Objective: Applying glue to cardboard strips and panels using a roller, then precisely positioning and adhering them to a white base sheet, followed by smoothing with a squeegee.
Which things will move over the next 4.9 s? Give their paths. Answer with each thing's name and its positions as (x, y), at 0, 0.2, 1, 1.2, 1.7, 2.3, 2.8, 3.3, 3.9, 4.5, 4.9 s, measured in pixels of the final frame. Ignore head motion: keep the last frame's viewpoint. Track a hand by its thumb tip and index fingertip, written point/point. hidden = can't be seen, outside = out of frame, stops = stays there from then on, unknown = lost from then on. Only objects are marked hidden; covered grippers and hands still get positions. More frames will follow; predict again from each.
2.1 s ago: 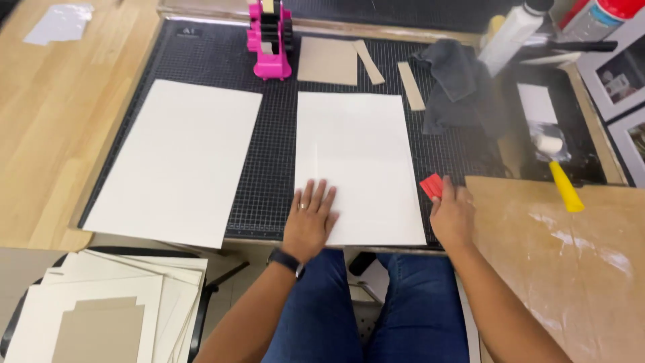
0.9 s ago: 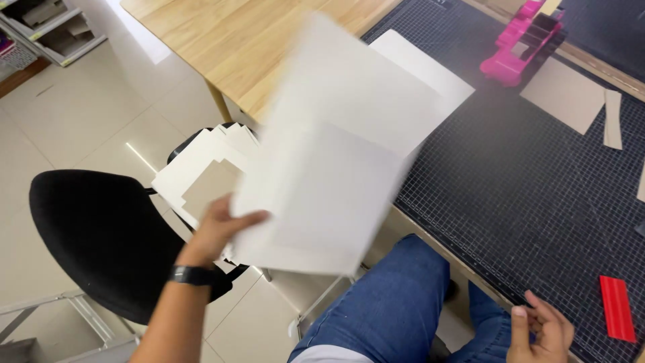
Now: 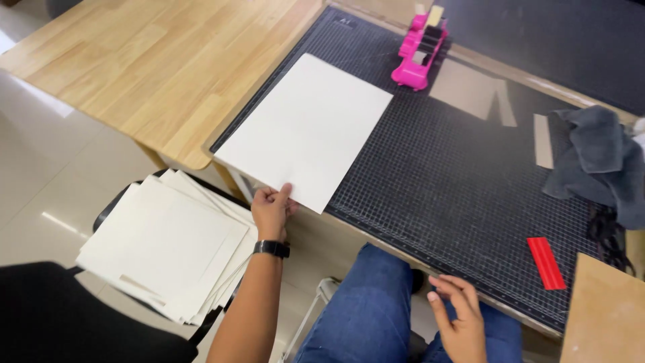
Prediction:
white base sheet: (307, 129) (345, 152) (475, 187) (476, 185) (472, 183) (457, 185) stops
red squeegee: (546, 263) (546, 263) (546, 263) (546, 263) (548, 248) hidden hidden hidden (547, 260) stops
square cardboard panel: (464, 88) (464, 88) (464, 88) (464, 88) (464, 88) (464, 88) (461, 88) (498, 86) (618, 362) outside outside
narrow cardboard strip: (505, 103) (505, 103) (505, 103) (505, 103) (505, 103) (505, 103) (496, 99) (546, 108) outside outside outside
left hand: (287, 184)/(275, 196) (321, 217)/(314, 229) (424, 230)/(429, 206) (423, 231)/(425, 203) (426, 231)/(427, 204) (456, 101)/(440, 83) (443, 89)/(424, 77) (470, 90)/(461, 81) (570, 333)/(570, 309) (596, 353)/(599, 327) (587, 346)/(591, 322)
right hand: (433, 296)/(432, 280) (439, 287)/(435, 274) (498, 252)/(504, 242) (506, 253)/(512, 241) (529, 256)/(544, 247) (496, 115)/(511, 103) (484, 119)/(504, 118) (527, 130)/(534, 126) outside outside outside

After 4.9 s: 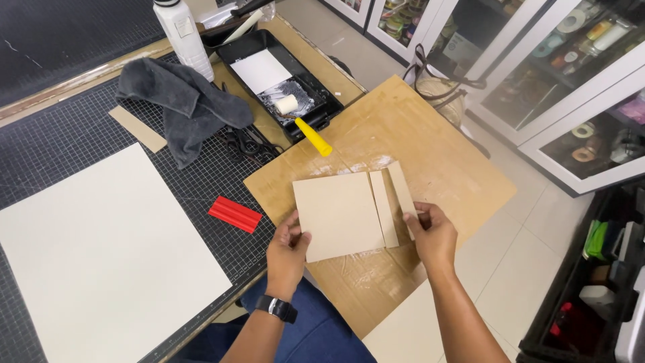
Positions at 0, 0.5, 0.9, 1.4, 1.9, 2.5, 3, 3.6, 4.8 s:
narrow cardboard strip: (404, 199) (396, 207) (394, 207) hidden hidden (380, 196) stops
yellow-handled glue roller: (304, 126) (304, 126) (304, 126) (304, 126) (285, 80) (300, 101) (303, 119) (303, 119) (308, 111)
left hand: (307, 235)/(297, 213) (307, 233)/(297, 210) (308, 232)/(298, 210) (308, 207)/(302, 189) (307, 167)/(305, 142) (304, 169)/(309, 155) (328, 208)/(331, 192) (320, 206)/(320, 193) (296, 163)/(301, 139)
right hand: (408, 218)/(413, 207) (401, 220)/(405, 211) (400, 220)/(404, 209) (330, 154)/(336, 138) (293, 89)/(294, 80) (308, 106)/(306, 98) (231, 303)/(250, 268) (258, 297)/(196, 272) (316, 116)/(312, 108)

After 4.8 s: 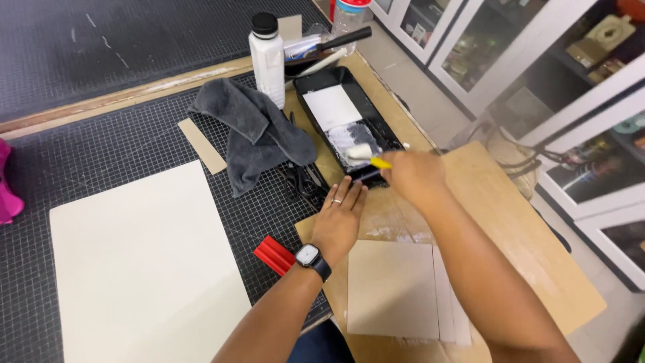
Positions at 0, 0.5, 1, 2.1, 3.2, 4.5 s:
yellow-handled glue roller: (378, 161) (391, 148) (393, 146) (382, 137) (447, 288) (447, 311)
left hand: (353, 212)/(364, 189) (354, 210)/(364, 188) (357, 211)/(366, 190) (355, 212)/(366, 190) (342, 360)/outside (355, 331)/(352, 341)
right hand: (387, 171)/(384, 160) (399, 156)/(395, 149) (402, 155)/(397, 145) (390, 147)/(383, 136) (466, 321)/(465, 292) (460, 343)/(457, 316)

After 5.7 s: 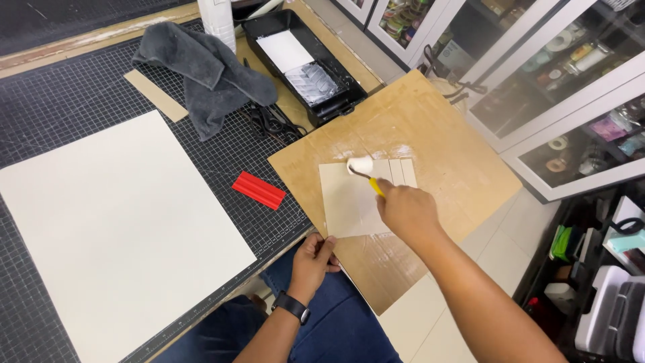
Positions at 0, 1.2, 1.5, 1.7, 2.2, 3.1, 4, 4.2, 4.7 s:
yellow-handled glue roller: (375, 185) (346, 188) (349, 219) (343, 196) (346, 223) (361, 207) (390, 201) (391, 188) (399, 187)
left hand: (333, 239)/(334, 246) (345, 257)/(336, 245) stops
right hand: (382, 199)/(381, 187) (354, 203)/(355, 195) (359, 234)/(361, 232) (353, 210)/(356, 211) (359, 243)/(359, 235) (374, 218)/(374, 219) (404, 208)/(401, 210) (402, 201)/(400, 194) (410, 195)/(409, 193)

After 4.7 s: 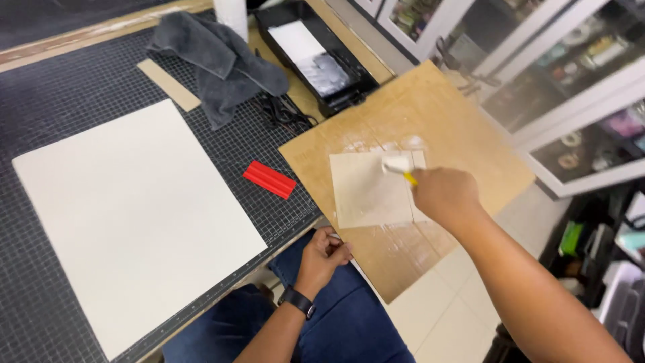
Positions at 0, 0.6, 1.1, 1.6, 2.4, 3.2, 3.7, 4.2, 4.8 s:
yellow-handled glue roller: (409, 177) (423, 235) (425, 231) (418, 229) (388, 231) (365, 223) (346, 166) (348, 166) (444, 212)
right hand: (420, 185)/(420, 184) (437, 248)/(431, 237) (439, 243)/(433, 236) (430, 238)/(427, 234) (399, 237)/(397, 239) (376, 231)/(377, 232) (353, 177)/(359, 178) (357, 180)/(358, 173) (475, 215)/(449, 209)

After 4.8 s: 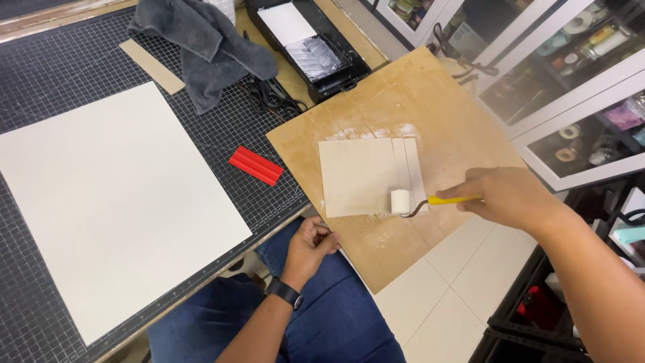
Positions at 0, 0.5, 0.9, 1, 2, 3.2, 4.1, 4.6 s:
yellow-handled glue roller: (433, 201) (425, 202) (425, 139) (411, 135) (435, 205) (434, 189) (446, 223) (446, 220)
right hand: (464, 204)/(439, 198) (455, 205)/(428, 198) (454, 144)/(434, 133) (439, 136)/(420, 125) (442, 220)/(439, 201) (439, 197)/(436, 188) (459, 235)/(449, 221) (459, 232)/(451, 221)

